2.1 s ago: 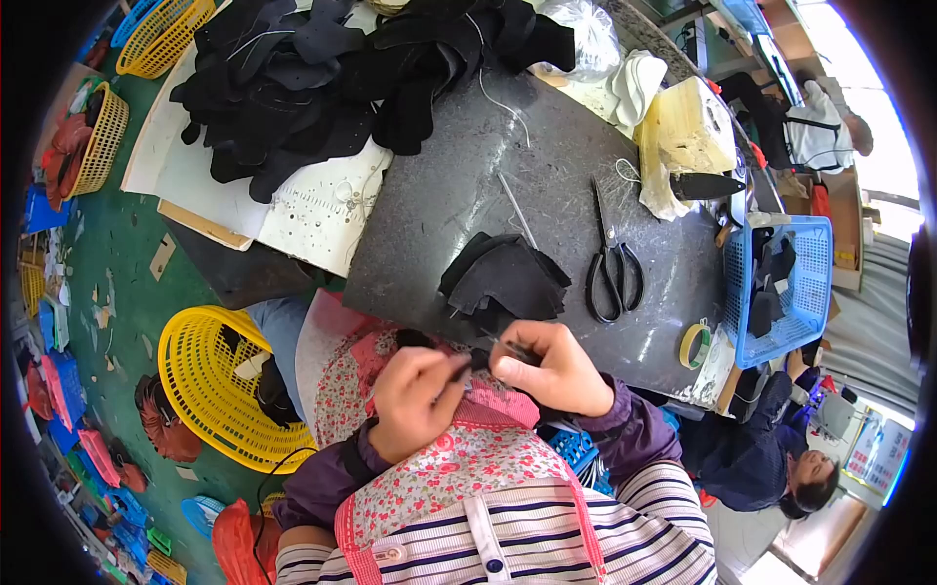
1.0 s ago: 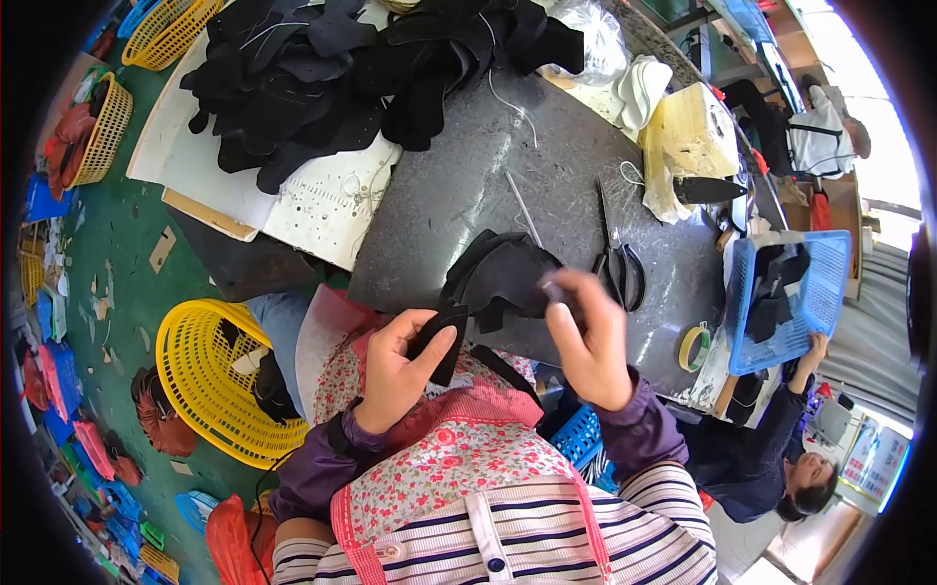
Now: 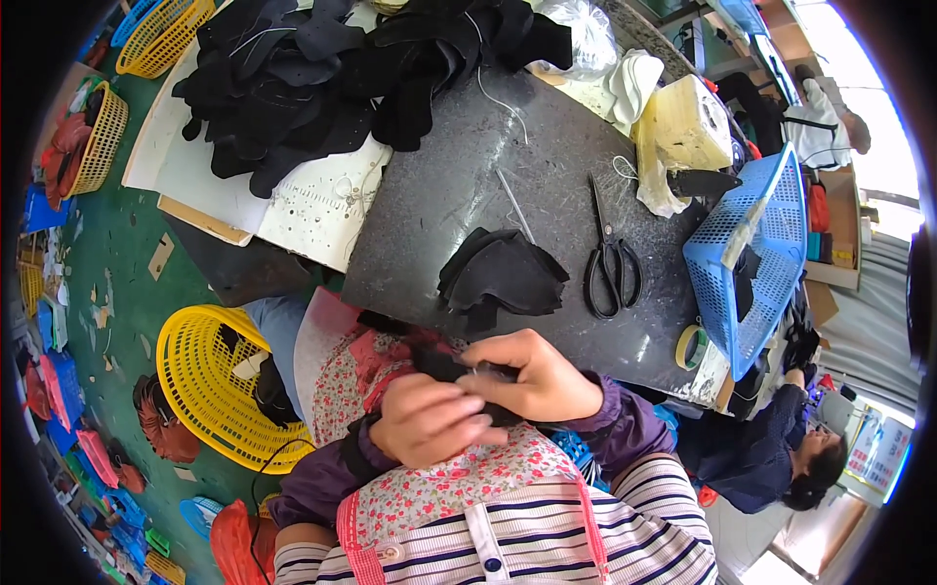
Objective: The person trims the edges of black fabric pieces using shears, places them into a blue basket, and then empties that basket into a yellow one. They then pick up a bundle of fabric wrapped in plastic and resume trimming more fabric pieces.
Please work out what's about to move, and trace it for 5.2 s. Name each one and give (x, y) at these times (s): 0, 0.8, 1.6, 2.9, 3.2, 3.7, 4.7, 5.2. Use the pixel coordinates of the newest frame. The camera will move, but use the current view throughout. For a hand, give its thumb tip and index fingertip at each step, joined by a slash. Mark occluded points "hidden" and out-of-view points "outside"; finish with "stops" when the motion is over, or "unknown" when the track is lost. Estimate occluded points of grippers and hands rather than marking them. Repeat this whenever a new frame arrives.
small black thread snips: (495, 370) (508, 309) (487, 320) hidden hidden hidden (873, 366) hidden
light blue rectangular plastic basket: (747, 260) (747, 260) (747, 260) (776, 250) (767, 260) (800, 286) (855, 277) (715, 90)
small bunch of black fabric pieces: (447, 371) (442, 330) (456, 334) (372, 362) hidden hidden hidden hidden
left hand: (488, 424)/(494, 410) (442, 323)/(440, 313) (445, 336)/(447, 325) (365, 334)/(356, 315) outside outside outside outside
right hand: (463, 377)/(472, 378) (531, 310)/(523, 323) (490, 303)/(482, 338) (731, 290)/(741, 296) (738, 297)/(743, 300) (824, 370)/(822, 353) (888, 327)/(883, 317) (713, 308)/(747, 281)

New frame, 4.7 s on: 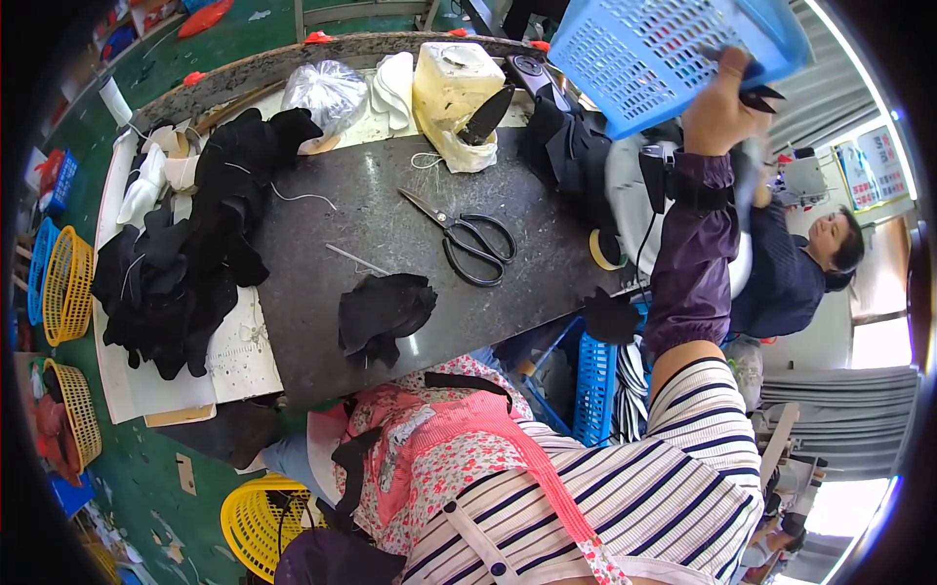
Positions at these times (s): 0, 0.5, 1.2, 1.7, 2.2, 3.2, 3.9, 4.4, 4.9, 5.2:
small black thread snips: (758, 98) hidden hidden hidden hidden hidden (614, 246) (479, 397) (408, 432) (439, 418)
light blue rectangular plastic basket: (674, 51) (194, 188) (185, 514) (255, 519) (258, 519) (280, 555) hidden hidden hidden hidden
small bunch of black fabric pieces: hidden hidden hidden hidden hidden hidden (299, 472) (421, 395) (390, 438) (373, 461)
angular black fabric piece: hidden hidden (189, 530) (189, 530) (258, 563) (221, 460) hidden hidden hidden hidden
angular black fabric piece: hidden hidden (146, 490) (146, 490) (245, 545) (228, 446) hidden hidden hidden hidden
left hand: outside outside (259, 572)/(264, 571) (334, 528)/(324, 527) (333, 523)/(330, 519) (304, 531)/(292, 543) (307, 448)/(312, 449) (390, 374)/(394, 356) (296, 412)/(309, 389) (319, 460)/(318, 455)
right hand: (735, 52)/(726, 51) (395, 238)/(343, 215) (282, 476)/(274, 487) (243, 490)/(223, 470) (251, 511)/(233, 499) (287, 398)/(292, 370) (592, 231)/(601, 248) (467, 412)/(464, 395) (418, 442)/(423, 422) (438, 430)/(440, 418)

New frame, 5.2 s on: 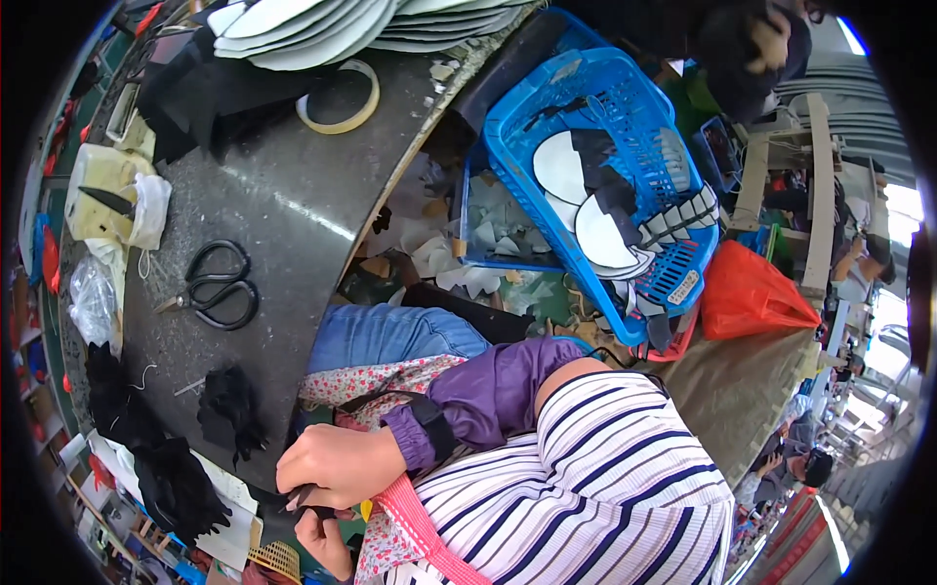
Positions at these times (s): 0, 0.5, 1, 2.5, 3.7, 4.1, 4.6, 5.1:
small black thread snips: (300, 494) (293, 460) (246, 412) (245, 440) (247, 448) (240, 441) (289, 484) hidden
small bunch of black fabric pieces: (325, 513) (343, 537) (331, 501) (286, 479) (290, 480) (293, 484) (317, 504) (344, 506)
curved black fabric piece: hidden (305, 498) (248, 438) (228, 403) stops
left hand: (318, 513)/(319, 506) (325, 534)/(331, 524) (338, 509)/(333, 506) (289, 487)/(291, 478) (293, 488)/(293, 479) (295, 491)/(296, 483) (318, 512)/(316, 505) (343, 512)/(343, 507)
right hand: (304, 508)/(304, 491) (294, 475)/(295, 460) (252, 442)/(242, 435) (254, 436)/(232, 434) (254, 441)/(232, 441) (253, 439)/(234, 437) (283, 492)/(307, 483) (308, 500)/(318, 482)

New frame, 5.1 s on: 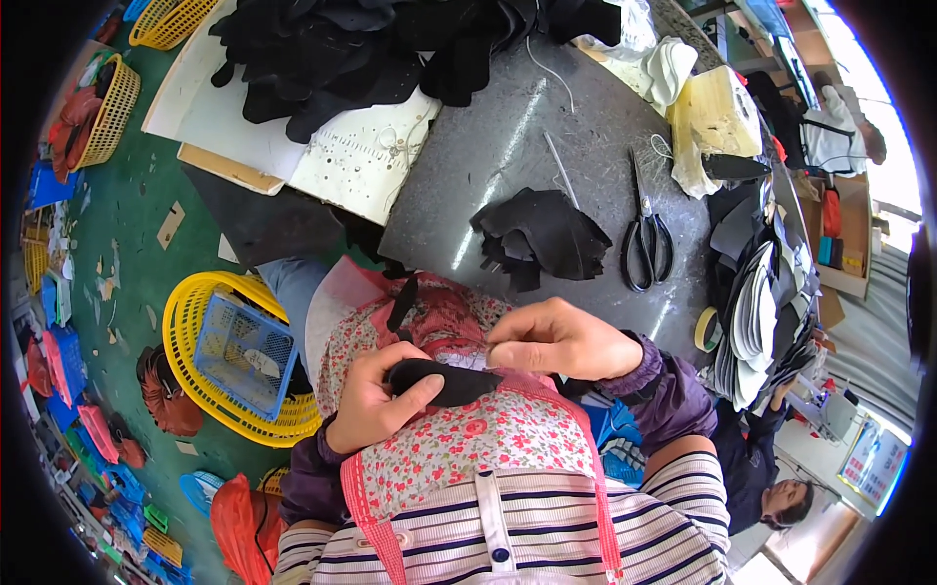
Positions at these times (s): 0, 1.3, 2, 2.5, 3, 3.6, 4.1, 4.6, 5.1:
small black thread snips: hidden (528, 330) (577, 379) (586, 370) (665, 276) (594, 375) (594, 305) (554, 281) (549, 267)
small bunch of black fabric pieces: (444, 383) (406, 407) (418, 386) (430, 368) (447, 276) (459, 289) (473, 290) (492, 302) (538, 323)
curved black fabric piece: hidden hidden hidden (498, 351) (548, 225) stops
left hand: (433, 383)/(424, 373) (377, 389)/(394, 395) (375, 371)/(410, 382) (447, 379)/(441, 354) (441, 289)/(442, 298) (455, 298)/(448, 299) (471, 303)/(458, 298) (501, 321)/(500, 306) (520, 342)/(521, 320)
right hand: (500, 366)/(486, 354) (529, 331)/(520, 326) (542, 391)/(546, 360) (529, 375)/(535, 364) (649, 258)/(651, 269) (573, 389)/(579, 369) (572, 323)/(575, 284) (564, 301)/(577, 265) (570, 288)/(569, 247)

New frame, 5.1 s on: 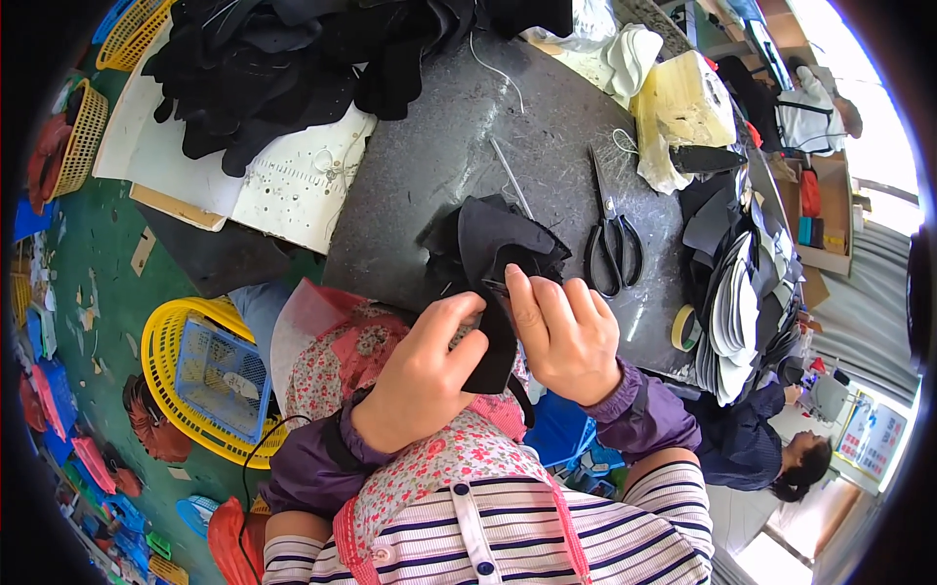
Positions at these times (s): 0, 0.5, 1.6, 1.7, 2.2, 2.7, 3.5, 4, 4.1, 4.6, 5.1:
small black thread snips: (499, 288) (497, 292) (495, 297) (491, 296) (548, 336) (554, 307) (563, 261) (507, 301) (505, 299) (502, 298) (515, 296)
small bunch of black fabric pieces: (492, 348) (492, 352) (468, 367) (471, 367) (473, 391) (429, 350) (413, 330) (433, 342) (439, 344) (476, 359) (470, 355)
curved black fabric piece: hidden hidden hidden hidden hidden (527, 324) (507, 250) (513, 255) stops
left hand: (475, 367)/(472, 347) (470, 370)/(466, 349) (461, 376)/(449, 363) (460, 385)/(455, 361) (443, 396)/(441, 381) (434, 369)/(427, 342) (429, 324)/(428, 297) (435, 331)/(441, 309) (438, 336)/(444, 313) (453, 362)/(469, 328) (450, 364)/(460, 333)
right hand: (525, 307)/(518, 267) (522, 310)/(512, 274) (517, 308)/(513, 275) (516, 307)/(510, 275) (512, 358)/(510, 329) (556, 301)/(557, 275) (562, 273)/(559, 239) (516, 325)/(530, 293) (512, 322)/(529, 292) (507, 314)/(527, 295) (506, 311)/(530, 290)

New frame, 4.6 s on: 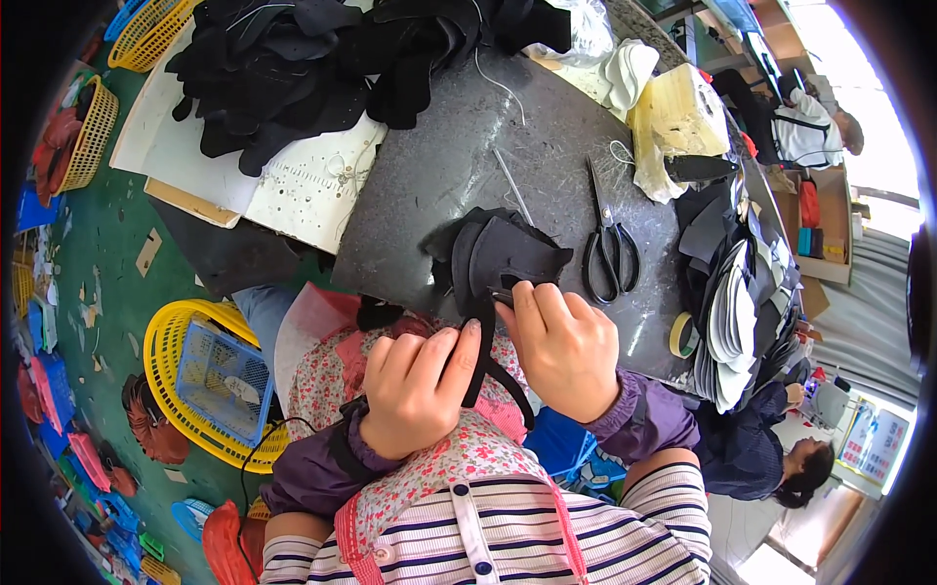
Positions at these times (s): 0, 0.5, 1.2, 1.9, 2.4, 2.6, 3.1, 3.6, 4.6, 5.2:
small black thread snips: (502, 298) (515, 296) (594, 251) (496, 332) (477, 320) (521, 337) (583, 336) (511, 404) (493, 445) (487, 411)
small bunch of black fabric pieces: (477, 355) (471, 351) (408, 345) (437, 349) (459, 352) (468, 353) (437, 390) (417, 410) (411, 440) (420, 446)
curved black fabric piece: hidden hidden (533, 242) (507, 255) stops
left hand: (455, 358)/(471, 325) (452, 360)/(462, 329) (445, 339)/(443, 341) (459, 347)/(462, 348) (456, 353)/(458, 354) (462, 367)/(462, 366) (431, 397)/(437, 379) (424, 408)/(426, 402) (420, 433)/(420, 430) (429, 441)/(426, 436)
right hand: (507, 314)/(526, 295) (507, 311)/(529, 290) (556, 253)/(561, 251) (498, 315)/(476, 342) (486, 323)/(476, 347) (477, 353)/(476, 355) (535, 346)/(530, 342) (493, 412)/(483, 385) (493, 420)/(483, 419) (466, 430)/(470, 419)

